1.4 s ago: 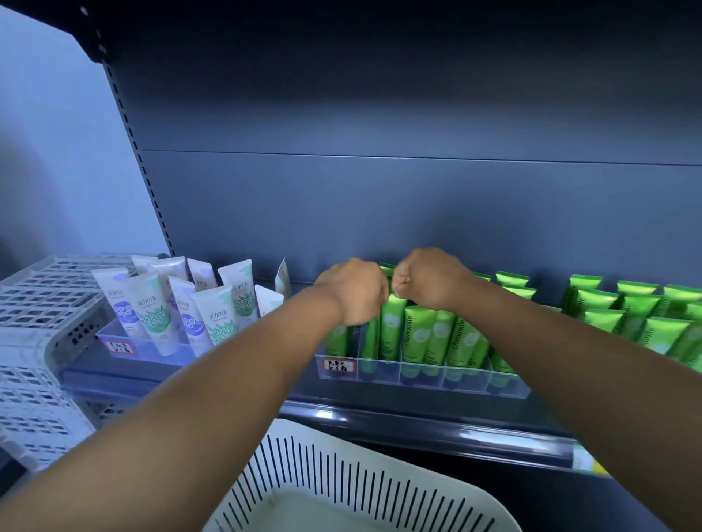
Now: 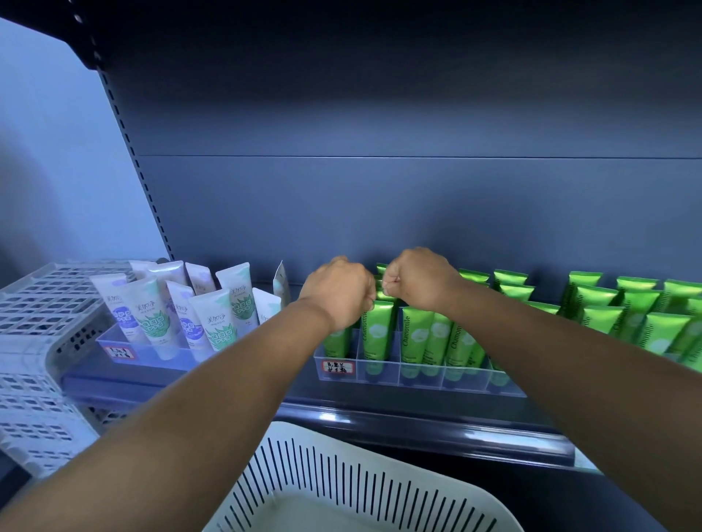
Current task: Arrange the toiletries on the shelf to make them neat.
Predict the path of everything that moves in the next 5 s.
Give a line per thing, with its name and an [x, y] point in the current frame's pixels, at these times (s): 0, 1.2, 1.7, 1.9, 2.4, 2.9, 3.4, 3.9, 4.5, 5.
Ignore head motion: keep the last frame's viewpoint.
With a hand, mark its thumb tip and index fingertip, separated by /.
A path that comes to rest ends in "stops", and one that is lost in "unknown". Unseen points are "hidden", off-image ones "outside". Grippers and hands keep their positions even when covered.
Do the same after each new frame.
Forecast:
green tube: [376, 333] [442, 351] stops
green tube: [415, 340] [415, 340] [415, 340] [415, 340] [415, 340] [470, 345] [462, 349] hidden hidden hidden
green tube: [461, 350] [461, 350] [461, 350] [461, 350] [461, 350] [461, 350] [461, 350] [461, 350] [518, 348] [521, 348]
green tube: [389, 307] [440, 326] [442, 303] [442, 301] hidden hidden hidden hidden hidden hidden
green tube: [438, 341] [438, 341] [438, 341] [438, 341] [438, 341] [492, 331] [485, 342] [485, 342] hidden hidden
green tube: [477, 354] [477, 354] [477, 354] [477, 354] [477, 354] [477, 354] [477, 354] [477, 354] [543, 337] [540, 334]
left hand: [371, 298]/[376, 295] [412, 302]/[418, 301] [427, 303]/[430, 305] [429, 308]/[431, 302] [462, 305]/[462, 291] [476, 301]/[477, 302] [481, 298]/[483, 308] [487, 305]/[486, 290] [519, 306]/[517, 307] [525, 303]/[529, 309]
right hand: [392, 287]/[386, 294] [453, 285]/[451, 300] [444, 287]/[440, 298] [445, 287]/[439, 294] [499, 286]/[491, 289] [506, 294]/[504, 306] [493, 283]/[502, 304] [493, 281]/[487, 286] [557, 307]/[554, 308] [557, 295]/[554, 307]

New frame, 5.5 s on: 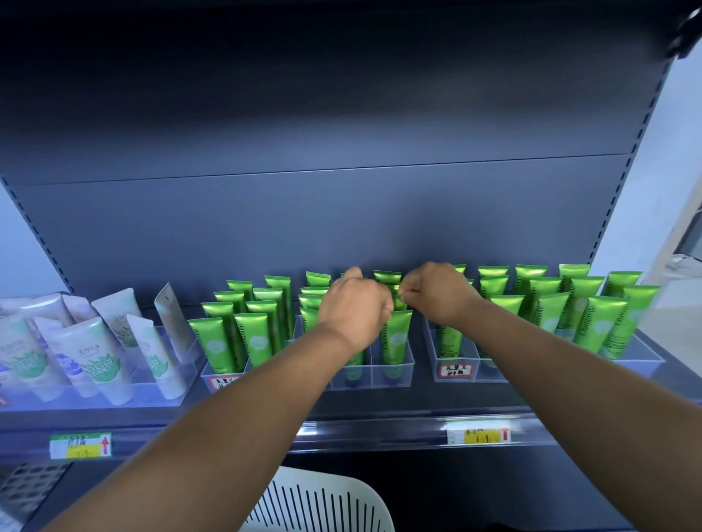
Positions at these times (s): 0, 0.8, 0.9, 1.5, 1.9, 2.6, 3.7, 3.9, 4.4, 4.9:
white tube with green label: [120, 319] [120, 319] [120, 319] [120, 319] [120, 319] [120, 319] [120, 319] [120, 319] [107, 311] [119, 316]
white tube with green label: [171, 317] [171, 317] [171, 317] [171, 317] [171, 317] [171, 317] [171, 317] [171, 317] [154, 326] [161, 321]
left hand: [383, 304]/[390, 310] [384, 300]/[387, 278] [379, 299]/[380, 266] [325, 295]/[303, 231] [291, 256]/[261, 178] outside [67, 271]/[75, 233] [27, 278]/[43, 236] [103, 296]/[93, 297] [114, 298]/[131, 296]
right hand: [406, 291]/[412, 301] [420, 281]/[412, 287] [421, 280]/[416, 290] [385, 287]/[402, 262] [357, 245]/[390, 191] [34, 298]/[95, 237] [107, 266]/[147, 260] [81, 280]/[125, 282] [133, 289]/[169, 289] [179, 288]/[172, 296]

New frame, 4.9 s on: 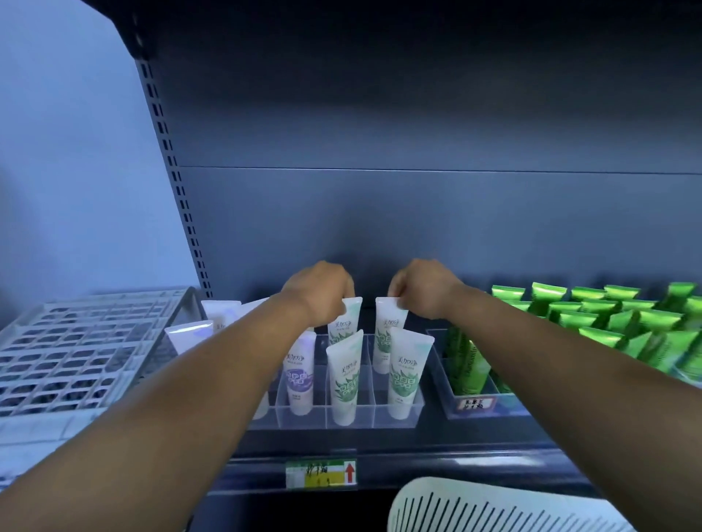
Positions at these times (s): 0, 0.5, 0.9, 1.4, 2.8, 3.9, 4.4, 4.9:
white tube with green label: [406, 373] [406, 373] [404, 374] [401, 375] [398, 392] [398, 392] [398, 392] hidden
white tube with green label: [261, 405] [261, 405] [261, 405] [261, 405] [261, 405] [250, 379] stops
white tube with purple label: [191, 336] [191, 336] [191, 336] [191, 336] [191, 336] [191, 336] [191, 336] [196, 367]
white tube with purple label: [220, 313] [220, 313] [220, 313] [220, 313] [220, 313] [220, 313] [220, 313] [216, 340]
left hand: [337, 304]/[348, 302] [373, 314]/[355, 304] [347, 347]/[339, 347] [350, 343]/[358, 333] [248, 301]/[263, 305] [229, 335]/[251, 339] [196, 323]/[213, 276] [173, 333]/[183, 339]
right hand: [408, 296]/[392, 303] [386, 299]/[391, 284] [422, 337]/[417, 344] [419, 334]/[402, 341] [308, 302]/[297, 308] [303, 333]/[295, 335] [242, 310]/[238, 262] [233, 304]/[236, 306]

